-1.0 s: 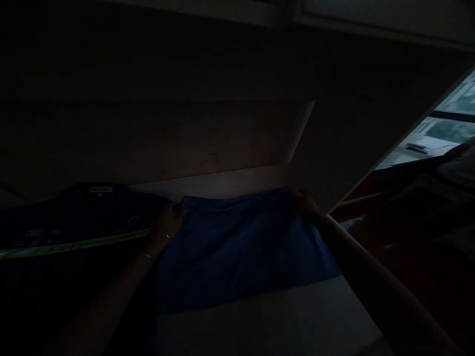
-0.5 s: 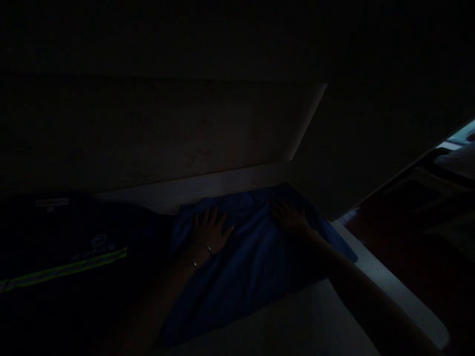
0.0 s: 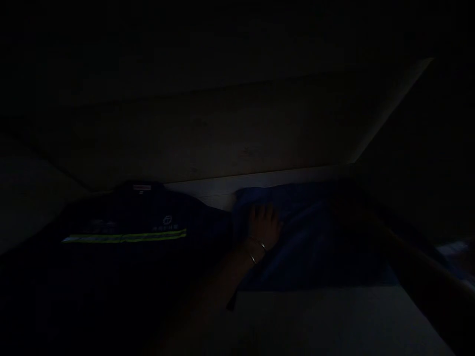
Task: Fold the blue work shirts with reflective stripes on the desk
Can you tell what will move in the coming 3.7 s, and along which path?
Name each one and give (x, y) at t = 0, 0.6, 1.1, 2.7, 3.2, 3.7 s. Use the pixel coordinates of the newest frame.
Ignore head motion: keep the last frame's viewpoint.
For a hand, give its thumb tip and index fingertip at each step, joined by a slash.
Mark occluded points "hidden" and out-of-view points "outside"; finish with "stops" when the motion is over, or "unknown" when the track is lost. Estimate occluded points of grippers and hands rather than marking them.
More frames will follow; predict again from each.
navy striped work shirt with white collar label: (122, 267) (92, 326) (93, 327) (178, 333) (187, 310) (203, 290)
left hand: (282, 225)/(276, 212) outside outside (141, 284)/(146, 269) (112, 249)/(101, 246) (65, 256)/(61, 253)
right hand: (331, 212)/(324, 203) (207, 280)/(212, 256) (191, 244)/(191, 237) (281, 234)/(275, 221) (274, 234)/(267, 222) unknown

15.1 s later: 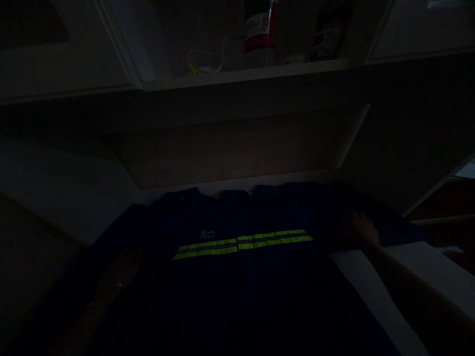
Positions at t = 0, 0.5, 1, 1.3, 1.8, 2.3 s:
navy work shirt with wide reflective stripes: (243, 303) (243, 298) (243, 293) (244, 289) (241, 281) (241, 281)

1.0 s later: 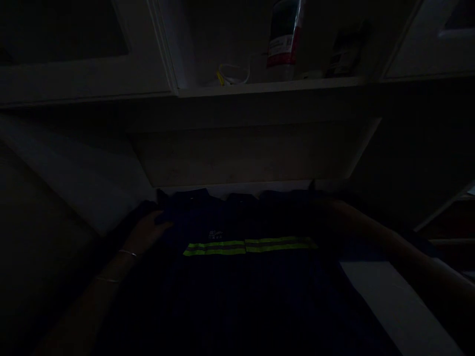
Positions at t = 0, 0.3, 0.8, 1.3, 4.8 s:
navy work shirt with wide reflective stripes: (249, 290) (252, 284) (246, 279) (246, 279) (259, 268)

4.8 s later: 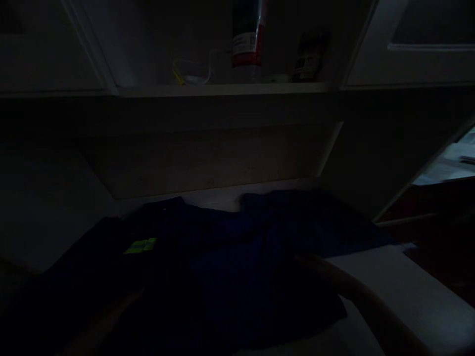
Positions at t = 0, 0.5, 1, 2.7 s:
navy work shirt with wide reflective stripes: (237, 287) (236, 250) (294, 212) (337, 215)
navy work shirt with wide reflective stripes: (126, 277) (126, 277) (126, 277) (138, 310)
right hand: (296, 258)/(294, 255) (302, 232)/(297, 225) (361, 191)/(361, 184) (226, 254)/(227, 260)

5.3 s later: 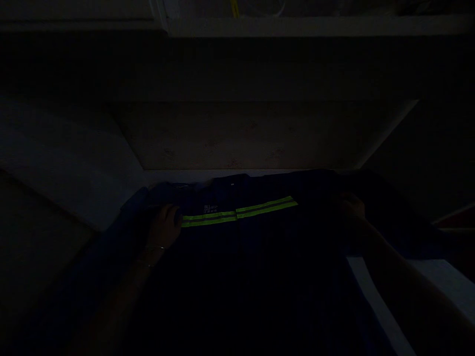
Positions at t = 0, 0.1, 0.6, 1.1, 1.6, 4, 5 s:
navy work shirt with wide reflective stripes: (239, 267) (240, 266) (237, 266) (236, 256) (239, 258) (244, 266) hidden
left hand: (181, 215)/(179, 208) (184, 217)/(180, 208) (175, 226)/(176, 216) (173, 229)/(177, 220) (175, 225)/(176, 218) (189, 210)/(186, 206) (205, 220)/(201, 210)

